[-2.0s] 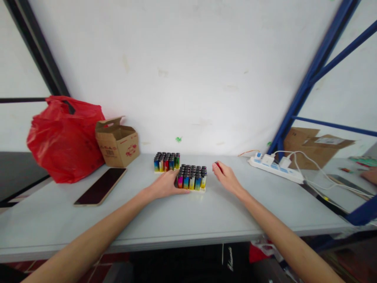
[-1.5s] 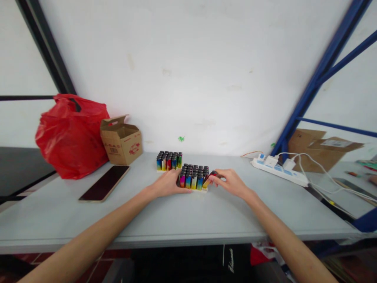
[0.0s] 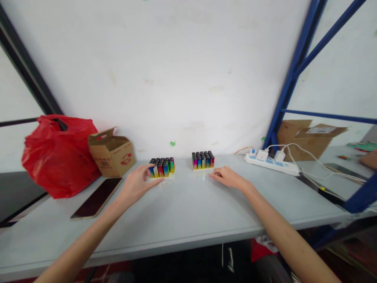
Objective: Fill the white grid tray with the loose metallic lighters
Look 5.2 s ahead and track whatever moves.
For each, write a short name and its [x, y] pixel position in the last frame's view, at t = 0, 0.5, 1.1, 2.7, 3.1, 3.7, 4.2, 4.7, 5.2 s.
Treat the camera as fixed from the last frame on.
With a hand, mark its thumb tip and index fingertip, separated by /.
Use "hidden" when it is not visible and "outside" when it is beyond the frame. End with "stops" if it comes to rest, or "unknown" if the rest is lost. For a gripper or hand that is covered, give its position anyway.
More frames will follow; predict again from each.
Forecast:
white grid tray: [162, 175] [166, 178] [205, 188] [202, 179] [203, 179] [204, 180] [204, 179] [203, 179] [199, 179]
bunch of metallic lighters: [162, 167] [166, 171] [206, 178] [215, 180] [216, 180] [219, 181] [223, 180] [224, 184] [223, 184]
left hand: [165, 178]/[157, 166] [167, 182]/[167, 172] [196, 195]/[194, 173] [209, 194]/[200, 164] unknown
right hand: [210, 176]/[216, 182] [210, 173]/[213, 179] [194, 171]/[197, 167] [221, 166]/[221, 172] [220, 165]/[216, 167] [212, 172]/[210, 170] [207, 175]/[206, 172] [205, 179]/[203, 176] [202, 182]/[200, 177]

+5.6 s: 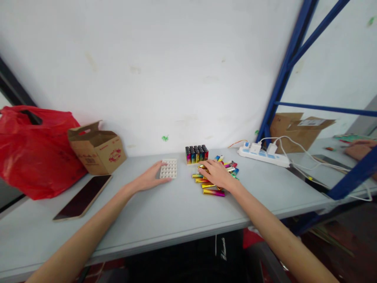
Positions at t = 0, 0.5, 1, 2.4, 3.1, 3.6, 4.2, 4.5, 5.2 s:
white grid tray: [168, 169] [172, 180] [177, 188] [184, 181] stops
red and gold lighter: hidden hidden [216, 165] [172, 155] [156, 166] [158, 173] stops
silver and gold lighter: hidden hidden hidden hidden hidden hidden hidden [203, 159] [191, 164]
left hand: [171, 179]/[169, 164] [172, 192]/[169, 181] [166, 190]/[170, 173] [177, 195]/[176, 178] [174, 194]/[174, 179] [175, 194]/[176, 178] stops
right hand: [199, 170]/[199, 165] [209, 168]/[205, 165] [215, 166]/[213, 166] [183, 150]/[188, 159] [177, 163]/[182, 169] [174, 171]/[179, 172] [202, 163]/[202, 162] [207, 159]/[205, 162] [188, 157]/[191, 163]

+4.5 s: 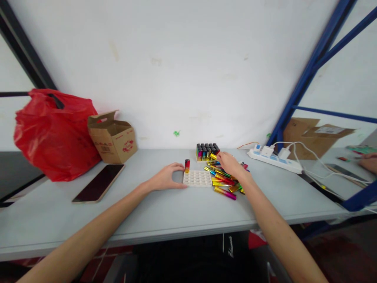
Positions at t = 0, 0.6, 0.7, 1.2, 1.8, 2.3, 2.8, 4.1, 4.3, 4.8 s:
silver and gold lighter: [214, 157] [204, 161] [203, 162] [209, 160] [197, 167] [189, 168] [186, 168] stops
right hand: [218, 157]/[216, 160] [203, 153]/[204, 160] [202, 155]/[203, 161] [206, 150]/[211, 164] [196, 157]/[193, 163] [188, 165]/[194, 170] [194, 162]/[197, 167] [213, 157]/[210, 155] [207, 156]/[208, 154] [199, 156]/[201, 164]

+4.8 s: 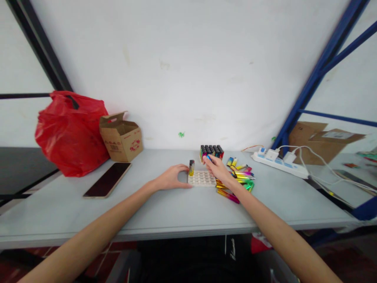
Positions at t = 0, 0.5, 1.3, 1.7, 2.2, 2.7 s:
blue and gold lighter: [209, 159] [208, 162] [193, 169] stops
right hand: [203, 157]/[205, 165] [201, 160]/[206, 168] [190, 173]/[193, 170] [191, 174]/[198, 175] [221, 170]/[221, 169] [216, 169]/[216, 166]

